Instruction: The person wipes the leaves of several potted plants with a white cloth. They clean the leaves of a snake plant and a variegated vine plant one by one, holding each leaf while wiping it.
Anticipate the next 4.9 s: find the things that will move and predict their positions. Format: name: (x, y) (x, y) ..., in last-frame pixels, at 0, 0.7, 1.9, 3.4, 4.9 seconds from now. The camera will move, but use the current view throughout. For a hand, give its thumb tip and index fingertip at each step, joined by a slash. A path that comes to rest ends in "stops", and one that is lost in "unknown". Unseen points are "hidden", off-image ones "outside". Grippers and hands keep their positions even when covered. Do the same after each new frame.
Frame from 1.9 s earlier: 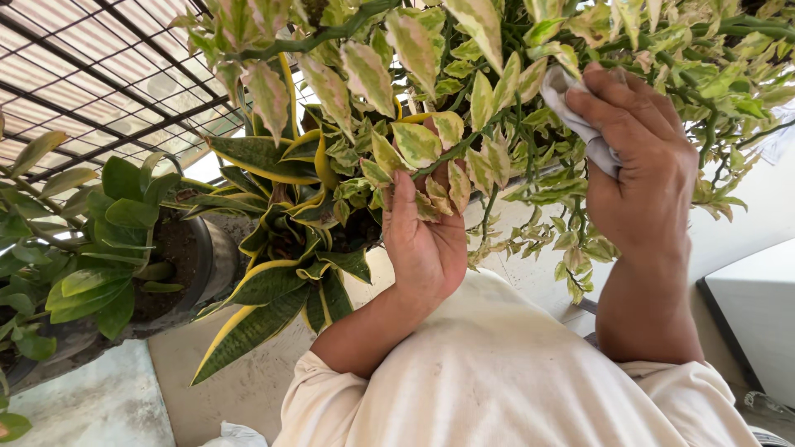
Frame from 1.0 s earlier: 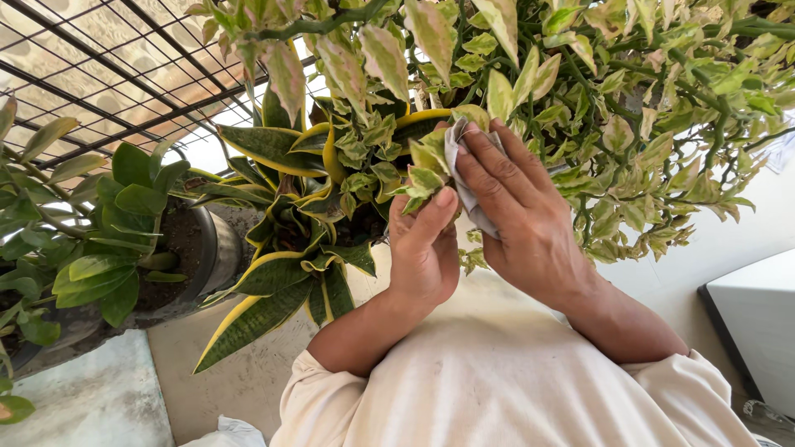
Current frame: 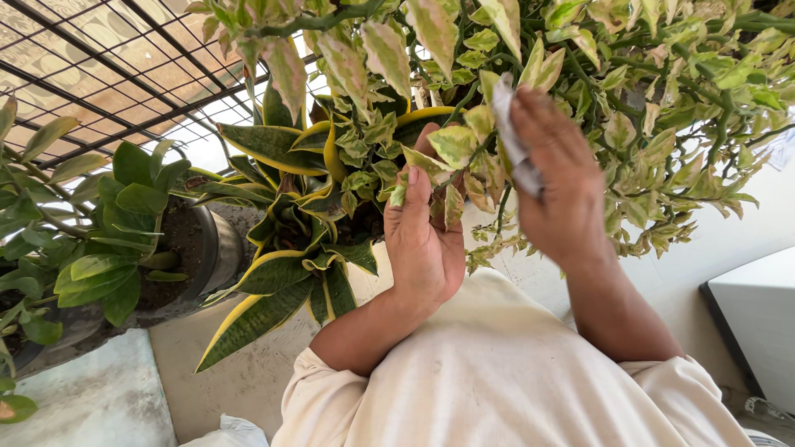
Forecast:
white cloth: (512, 134) (457, 186) (518, 164) (533, 120) (603, 185)
left hand: (413, 172)/(432, 131) (417, 173)/(439, 137) (410, 177)/(429, 131) (413, 180)/(424, 131) (434, 289)/(436, 240)
right hand: (529, 155)/(517, 103) (477, 206)/(456, 163) (519, 179)/(516, 136) (538, 140)/(536, 96) (607, 200)/(613, 164)

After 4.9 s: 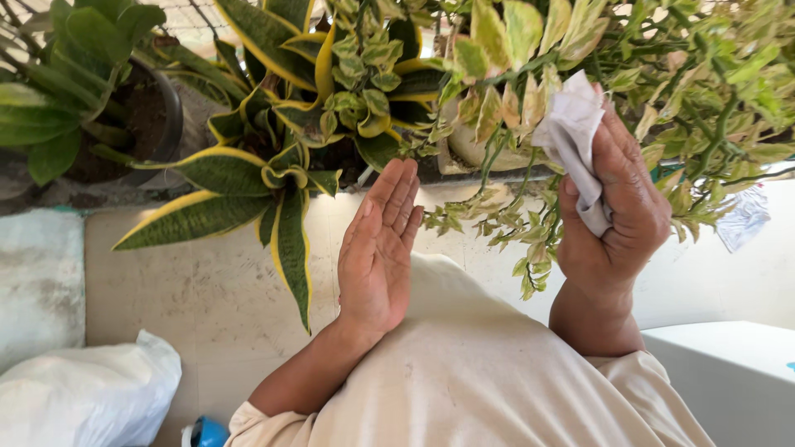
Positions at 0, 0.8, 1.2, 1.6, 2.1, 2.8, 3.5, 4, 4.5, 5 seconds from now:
white cloth: (575, 143) (577, 172) (564, 170) (499, 185) (460, 201) (537, 183) (445, 218) (435, 231) (484, 152) (441, 162)
left hand: (370, 205)/(395, 165) (429, 168)/(468, 164) (416, 160)/(468, 145) (353, 200)/(474, 154) (424, 319)/(429, 150) (437, 262)/(427, 150) (434, 242)/(429, 148) (419, 259)/(434, 147) (400, 255)/(419, 155) (381, 252)/(401, 161)
right hand: (574, 164)/(593, 119) (573, 193)/(595, 152) (561, 190)/(578, 153) (501, 198)/(504, 159) (468, 230)/(457, 189) (542, 215)/(556, 176) (461, 246)/(439, 211) (460, 259)/(437, 231) (500, 159)/(485, 122) (465, 197)/(440, 169)

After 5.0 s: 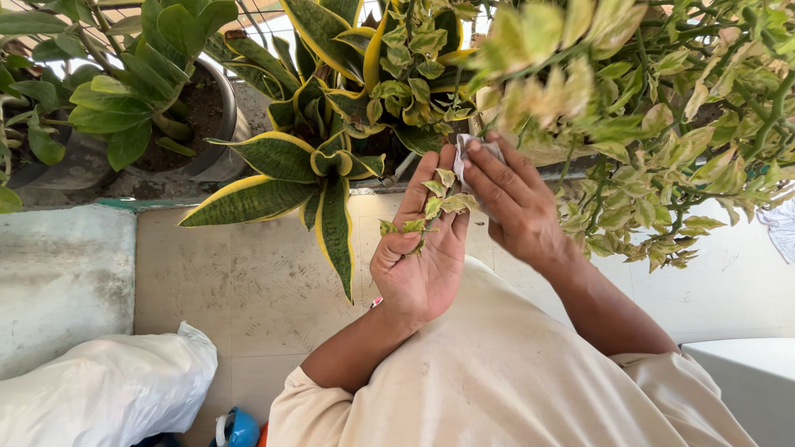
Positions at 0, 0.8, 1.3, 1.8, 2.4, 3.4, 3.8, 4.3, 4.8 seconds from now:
white cloth: (470, 156) (468, 149) (622, 133) outside outside outside outside outside outside
left hand: (411, 236)/(432, 153) (417, 232)/(435, 152) (480, 214)/(468, 131) (297, 23)/outside outside outside outside outside outside
right hand: (492, 192)/(469, 162) (487, 174)/(473, 145) (641, 164)/(651, 126) outside outside outside outside outside (529, 2)/outside

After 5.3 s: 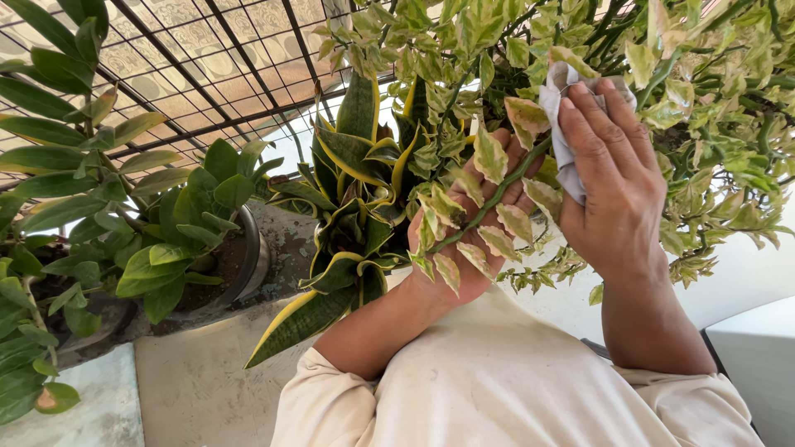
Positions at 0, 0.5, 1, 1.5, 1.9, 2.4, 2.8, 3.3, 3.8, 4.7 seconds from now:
white cloth: (566, 118) (568, 123) (567, 126) (570, 128) (650, 144) (596, 177) (736, 194) (573, 211) (644, 208) (586, 233)
left hand: (443, 180)/(497, 137) (490, 207)/(515, 132) (366, 209)/(473, 161) (455, 262)/(465, 191) (436, 284)/(456, 211) (468, 321)/(483, 245) (494, 336)/(503, 255) (477, 335)/(483, 255) (458, 343)/(472, 262) (456, 350)/(471, 270)
right hand: (580, 153)/(567, 103) (580, 160)/(567, 110) (574, 150)/(569, 109) (566, 154)/(569, 115) (648, 168)/(678, 130) (599, 211)/(594, 179) (735, 214)/(766, 181) (586, 242)/(576, 209) (641, 234)/(655, 191) (607, 259)/(604, 217)

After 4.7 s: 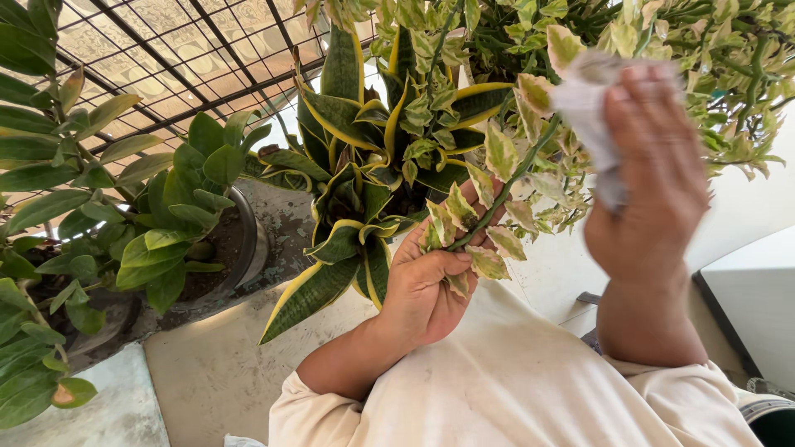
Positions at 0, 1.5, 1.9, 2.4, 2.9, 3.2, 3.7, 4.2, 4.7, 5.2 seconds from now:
white cloth: (594, 118) (486, 157) (701, 87) (507, 134) (468, 190) (448, 224) (576, 206) (504, 183) (476, 242) (633, 95)
left hand: (465, 267)/(474, 185) (470, 266)/(476, 186) (462, 266)/(469, 180) (458, 257)/(460, 175) (461, 258)/(458, 194) (460, 252)/(463, 181) (460, 262)/(471, 171) (458, 257)/(464, 164) (456, 264)/(467, 167) (456, 268)/(469, 170)
right hand: (618, 146)/(614, 92) (508, 197)/(488, 156) (686, 128)/(738, 57) (522, 173)/(511, 126) (497, 235)/(465, 190) (482, 271)/(446, 229) (594, 251)/(595, 191) (527, 224)/(506, 184) (516, 298)/(478, 257) (641, 119)/(651, 78)

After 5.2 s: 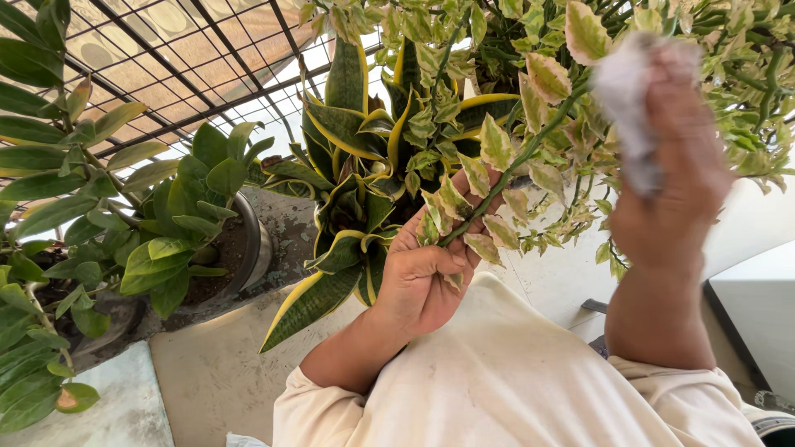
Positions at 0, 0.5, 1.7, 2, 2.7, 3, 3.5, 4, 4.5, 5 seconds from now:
white cloth: (631, 99) (497, 176) (583, 81) (501, 141) (453, 215) (557, 152) (531, 101) (455, 175) (474, 226) (480, 167)
left hand: (457, 272)/(469, 175) (460, 264)/(466, 180) (458, 230)/(460, 152) (436, 211)/(449, 157) (412, 206)/(440, 159) (413, 207)/(444, 158) (409, 207)/(437, 160) (408, 207)/(429, 163) (409, 206)/(432, 163) (406, 202)/(442, 153)
right hand: (640, 123)/(648, 82) (516, 221)/(492, 181) (584, 121)/(581, 67) (519, 185)/(502, 141) (482, 261)/(451, 222) (583, 185)/(580, 148) (528, 135)/(527, 86) (481, 218)/(451, 176) (522, 268)/(484, 225) (507, 208)/(481, 170)

